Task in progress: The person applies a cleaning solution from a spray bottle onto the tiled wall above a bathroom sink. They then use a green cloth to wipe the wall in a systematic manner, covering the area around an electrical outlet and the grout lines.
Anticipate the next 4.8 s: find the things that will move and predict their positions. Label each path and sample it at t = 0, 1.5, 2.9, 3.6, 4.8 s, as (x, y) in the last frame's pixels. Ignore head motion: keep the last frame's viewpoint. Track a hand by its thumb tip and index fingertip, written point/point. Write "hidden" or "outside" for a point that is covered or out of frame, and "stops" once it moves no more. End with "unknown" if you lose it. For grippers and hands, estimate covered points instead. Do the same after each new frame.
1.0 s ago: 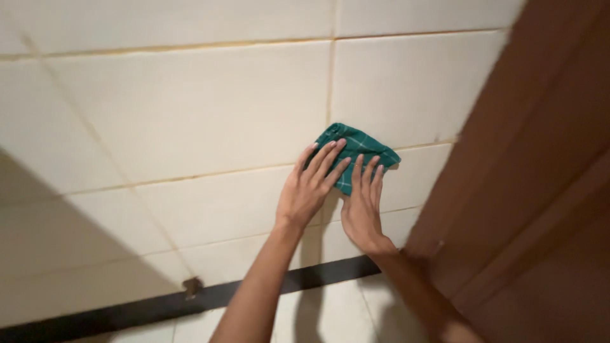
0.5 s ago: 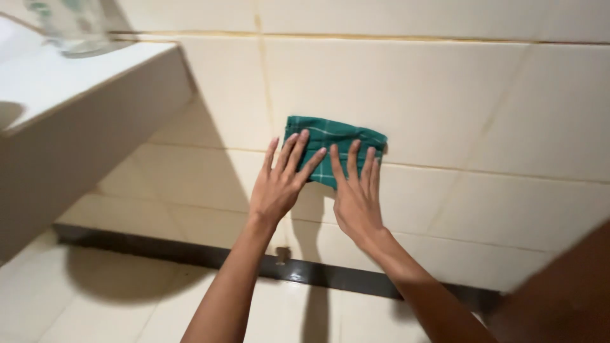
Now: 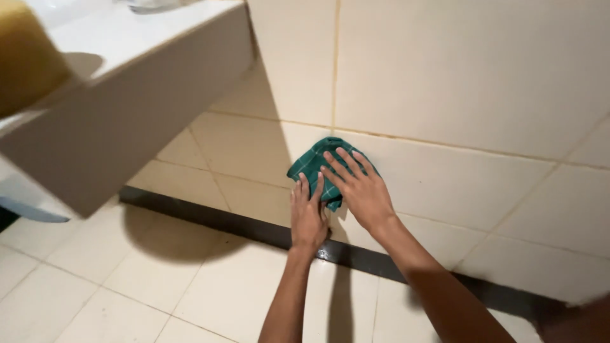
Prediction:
green checkered cloth: (329, 169) (562, 218) (400, 224) outside (400, 215)
left hand: (324, 203)/(320, 173) (533, 242)/(557, 217) (389, 252)/(370, 214) outside (358, 236)/(389, 208)
right hand: (351, 188)/(324, 165) (520, 248)/(570, 230) (421, 256)/(399, 221) outside (390, 256)/(418, 211)

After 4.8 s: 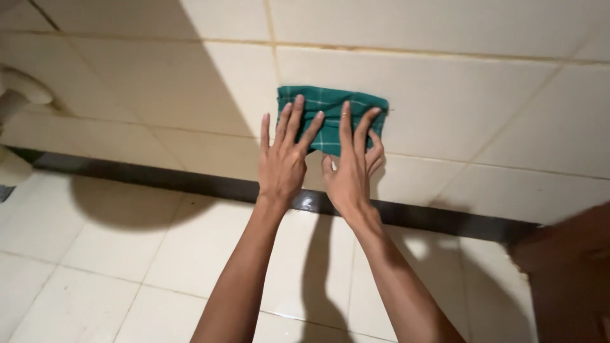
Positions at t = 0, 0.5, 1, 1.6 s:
green checkered cloth: (332, 117) (328, 156) (401, 173) (567, 184)
left hand: (295, 146)/(321, 111) (319, 183)/(312, 156) (389, 199)/(383, 169) (546, 211)/(567, 180)
right hand: (327, 161)/(345, 107) (336, 175)/(314, 151) (416, 191)/(396, 166) (549, 208)/outside

